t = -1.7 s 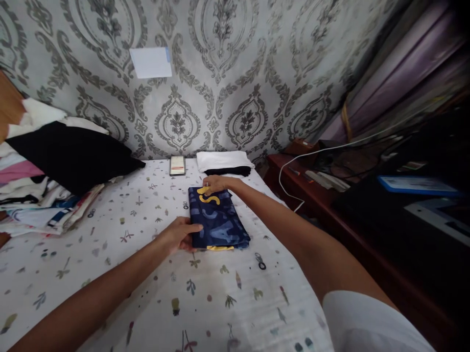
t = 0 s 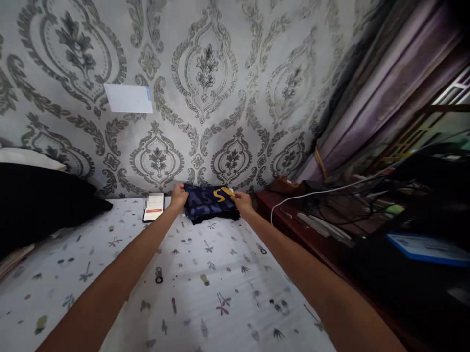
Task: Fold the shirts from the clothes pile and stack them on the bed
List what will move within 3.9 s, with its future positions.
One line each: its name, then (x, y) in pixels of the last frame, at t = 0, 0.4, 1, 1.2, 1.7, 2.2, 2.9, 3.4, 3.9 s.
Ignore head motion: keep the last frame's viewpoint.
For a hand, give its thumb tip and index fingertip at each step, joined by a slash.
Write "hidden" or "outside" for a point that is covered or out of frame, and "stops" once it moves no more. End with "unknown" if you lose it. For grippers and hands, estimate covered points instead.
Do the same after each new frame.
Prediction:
black T-shirt: (40, 202) (40, 202) (40, 202) outside (0, 208) outside (90, 301) outside outside
right hand: (228, 197)/(229, 196) (223, 195)/(227, 189) (180, 242)/(177, 240) (163, 281)/(161, 276) outside/(89, 341) (126, 321)/(121, 309) outside/(120, 345) unknown

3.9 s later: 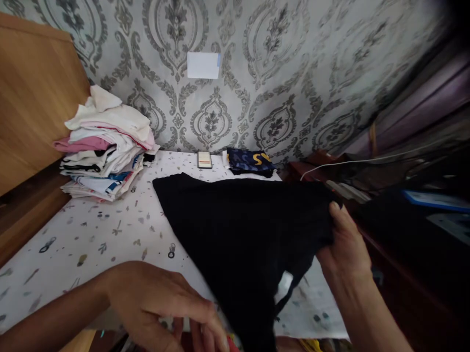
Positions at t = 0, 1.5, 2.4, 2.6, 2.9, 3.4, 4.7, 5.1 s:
black T-shirt: (246, 233) (209, 201) (212, 205) (212, 206) (213, 222) (203, 230) stops
left hand: outside (150, 180)/(144, 181) (131, 205)/(124, 202) (123, 207)/(124, 207) (127, 234)/(128, 241) (148, 235)/(148, 231) (158, 174)/(160, 174) (173, 175)/(173, 174)
right hand: (320, 201)/(315, 195) (270, 166)/(270, 166) (267, 252)/(260, 253) (285, 249)/(275, 246) (380, 295)/(364, 292) (292, 248)/(294, 252) (236, 171)/(243, 165) (239, 164)/(240, 163)

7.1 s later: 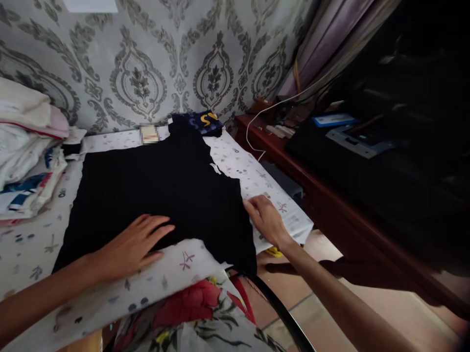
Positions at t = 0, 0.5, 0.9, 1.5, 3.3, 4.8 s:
black T-shirt: (151, 198) (153, 199) (155, 199) (154, 203) (158, 194) (162, 204)
left hand: (163, 248)/(174, 229) (75, 269)/(107, 250) (72, 280)/(91, 273) (104, 198)/(96, 187) (92, 154)/(95, 150) (95, 161)/(96, 166)
right hand: (242, 199)/(245, 205) (254, 225)/(259, 232) (253, 232)/(256, 228) (210, 210)/(206, 195) (186, 110)/(191, 107) (204, 143)/(205, 144)

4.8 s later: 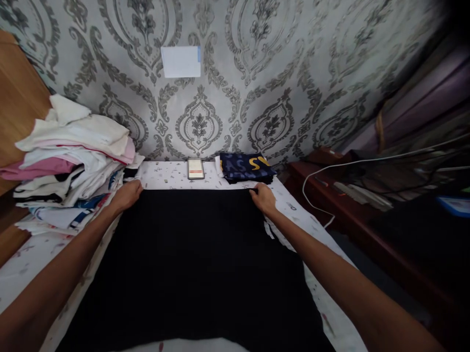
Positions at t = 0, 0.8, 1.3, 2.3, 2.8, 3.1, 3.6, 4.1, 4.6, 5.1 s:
black T-shirt: (195, 259) (197, 261) (194, 262) (194, 262) (194, 262) (194, 262) (194, 262) (194, 262) (185, 278) (186, 280)
left hand: (143, 188)/(142, 192) (226, 228)/(229, 215) (180, 209)/(174, 204) (166, 208)/(164, 194) (162, 197)/(161, 188) (155, 199)/(152, 188) (165, 203)/(165, 189) (159, 348)/(181, 306) (119, 335)/(138, 309) (191, 307)/(184, 313)
right hand: (250, 190)/(251, 190) (243, 205)/(239, 204) (242, 211)/(237, 210) (244, 225)/(231, 216) (234, 198)/(232, 191) (228, 205)/(231, 193) (221, 228)/(216, 211) outside/(322, 338) outside outside

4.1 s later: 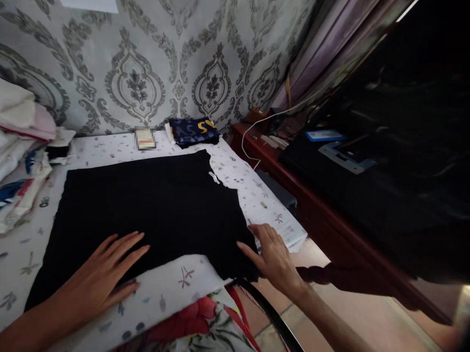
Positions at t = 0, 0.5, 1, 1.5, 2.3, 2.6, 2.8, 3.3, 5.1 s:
black T-shirt: (140, 210) (139, 216) (140, 218) (144, 223) (149, 224) (146, 227) (145, 226) (152, 220) (141, 200)
left hand: (136, 279)/(150, 248) (95, 289)/(111, 268) (157, 244)/(153, 251) (125, 237)/(120, 246) (146, 247)/(146, 254) unknown
right hand: (240, 237)/(247, 228) (250, 245)/(264, 256) (244, 247)/(257, 256) (245, 248)/(256, 256) (246, 249)/(256, 258) (246, 249)/(257, 258) (247, 248)/(256, 256) (247, 246)/(255, 254) (221, 171)/(223, 172)

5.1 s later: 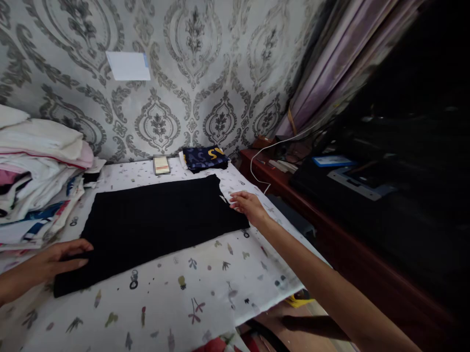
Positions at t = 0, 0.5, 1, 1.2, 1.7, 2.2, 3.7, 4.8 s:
black T-shirt: (154, 222) (155, 218) (163, 217) (164, 217) (166, 216) (165, 215) (156, 217) (171, 218)
right hand: (230, 196)/(232, 197) (242, 221)/(247, 225) (243, 225)/(246, 221) (243, 219)/(243, 216) (196, 218)/(194, 219) (198, 216)/(194, 214) (247, 224)/(242, 214) (202, 207)/(201, 197)

